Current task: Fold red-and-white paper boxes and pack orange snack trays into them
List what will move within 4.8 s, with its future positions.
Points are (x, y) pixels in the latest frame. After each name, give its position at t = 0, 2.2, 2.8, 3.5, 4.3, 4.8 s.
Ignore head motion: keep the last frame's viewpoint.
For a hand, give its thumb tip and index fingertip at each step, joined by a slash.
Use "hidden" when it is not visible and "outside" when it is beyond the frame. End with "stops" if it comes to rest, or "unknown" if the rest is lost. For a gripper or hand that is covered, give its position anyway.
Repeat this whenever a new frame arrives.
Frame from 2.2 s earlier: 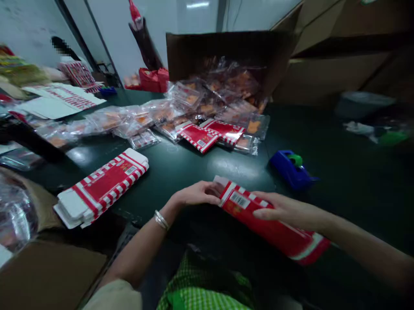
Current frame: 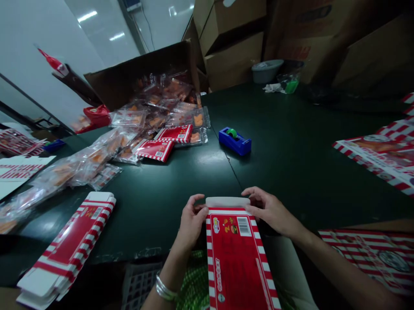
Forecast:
red-and-white paper box: (238, 263) hidden (227, 218) (224, 186) (196, 138) (172, 131)
red-and-white paper box: (72, 240) (72, 240) (72, 240) (72, 240) (72, 240) (83, 227)
right hand: (242, 206)/(244, 202) (243, 132)/(242, 133) (243, 135)/(243, 138) (225, 191)/(220, 199) (196, 131)/(199, 135) (172, 161)/(174, 155)

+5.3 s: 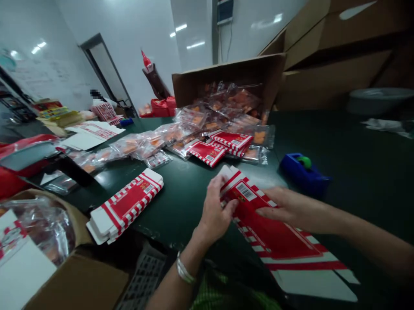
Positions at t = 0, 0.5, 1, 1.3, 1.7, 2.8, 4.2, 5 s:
red-and-white paper box: (272, 231) (280, 248) (279, 241) (277, 248) (273, 269) outside outside outside
left hand: (229, 199)/(218, 178) (230, 205)/(230, 208) (273, 227)/(253, 203) (272, 234)/(249, 200) (271, 250)/(263, 231) (270, 245)/(263, 238) (289, 255)/(291, 261) (290, 265)/(289, 256)
right hand: (255, 211)/(253, 214) (251, 227)/(241, 212) (274, 215)/(265, 198) (299, 224)/(275, 210) (300, 246)/(283, 231) (331, 270)/(322, 261) (313, 270)/(309, 274) (335, 287)/outside

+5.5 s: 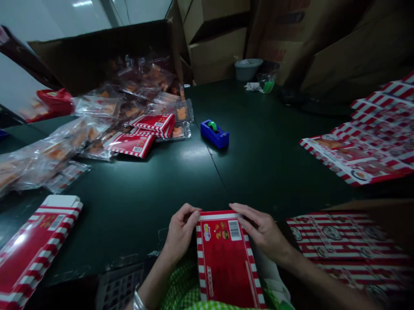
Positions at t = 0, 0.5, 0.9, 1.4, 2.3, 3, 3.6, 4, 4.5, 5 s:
red-and-white paper box: (226, 263) (222, 225) (220, 219) (217, 214) (221, 258) (220, 267) (230, 230) (244, 276) (221, 274) (249, 290)
left hand: (201, 214)/(200, 218) (202, 205)/(198, 210) (200, 204)/(198, 209) (200, 202)/(196, 208) (191, 215)/(196, 210) (197, 221)/(201, 220) (210, 215)/(221, 209) (228, 232)/(237, 230) (213, 260)/(216, 259) (239, 298)/(244, 292)
right hand: (242, 218)/(230, 209) (220, 134)/(224, 128) (222, 124)/(222, 125) (224, 136)/(223, 137) (230, 191)/(234, 187) (230, 216)/(233, 210) (293, 200)/(290, 209) (315, 232)/(310, 228) (228, 247)/(231, 240) outside

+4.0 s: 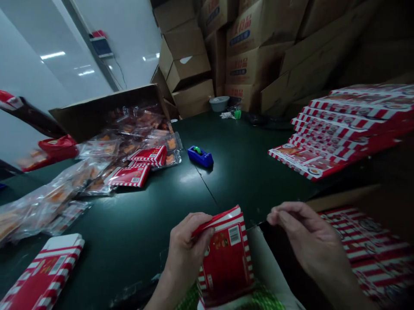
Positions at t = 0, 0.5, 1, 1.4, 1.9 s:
red-and-white paper box: (225, 256) (216, 271) (241, 280) (254, 285) (246, 285)
left hand: (211, 225)/(217, 222) (208, 260)/(211, 259) (234, 291)/(239, 286) (250, 300)/(250, 304) (235, 303)/(246, 293)
right hand: (265, 210)/(266, 210) (219, 245)/(221, 239) (255, 289)/(261, 306) (256, 295)/outside (240, 296)/outside

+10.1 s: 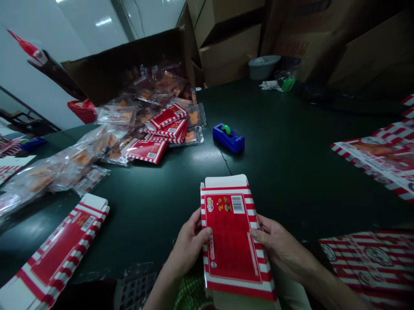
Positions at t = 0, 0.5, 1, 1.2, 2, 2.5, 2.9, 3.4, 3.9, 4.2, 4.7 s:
red-and-white paper box: (233, 241) (239, 248) (247, 267) (246, 268) (251, 275) (248, 279) (238, 250) (240, 256) (245, 270) (245, 271) (233, 245)
left hand: (216, 221)/(212, 203) (214, 210)/(212, 199) (219, 211)/(216, 201) (217, 215)/(218, 215) (224, 213)/(230, 212) (218, 222)/(223, 221) (210, 215)/(211, 212) (214, 218)/(204, 217) (216, 222)/(208, 218) (213, 222)/(209, 218) (208, 216)/(210, 219)
right hand: (250, 229)/(235, 212) (252, 212)/(243, 197) (256, 211)/(258, 208) (254, 215)/(253, 219) (257, 215)/(257, 222) (266, 228)/(254, 222) (251, 154)/(243, 159) (237, 209)/(228, 208) (217, 219)/(213, 226) (229, 217)/(222, 216) (251, 142)/(245, 147)

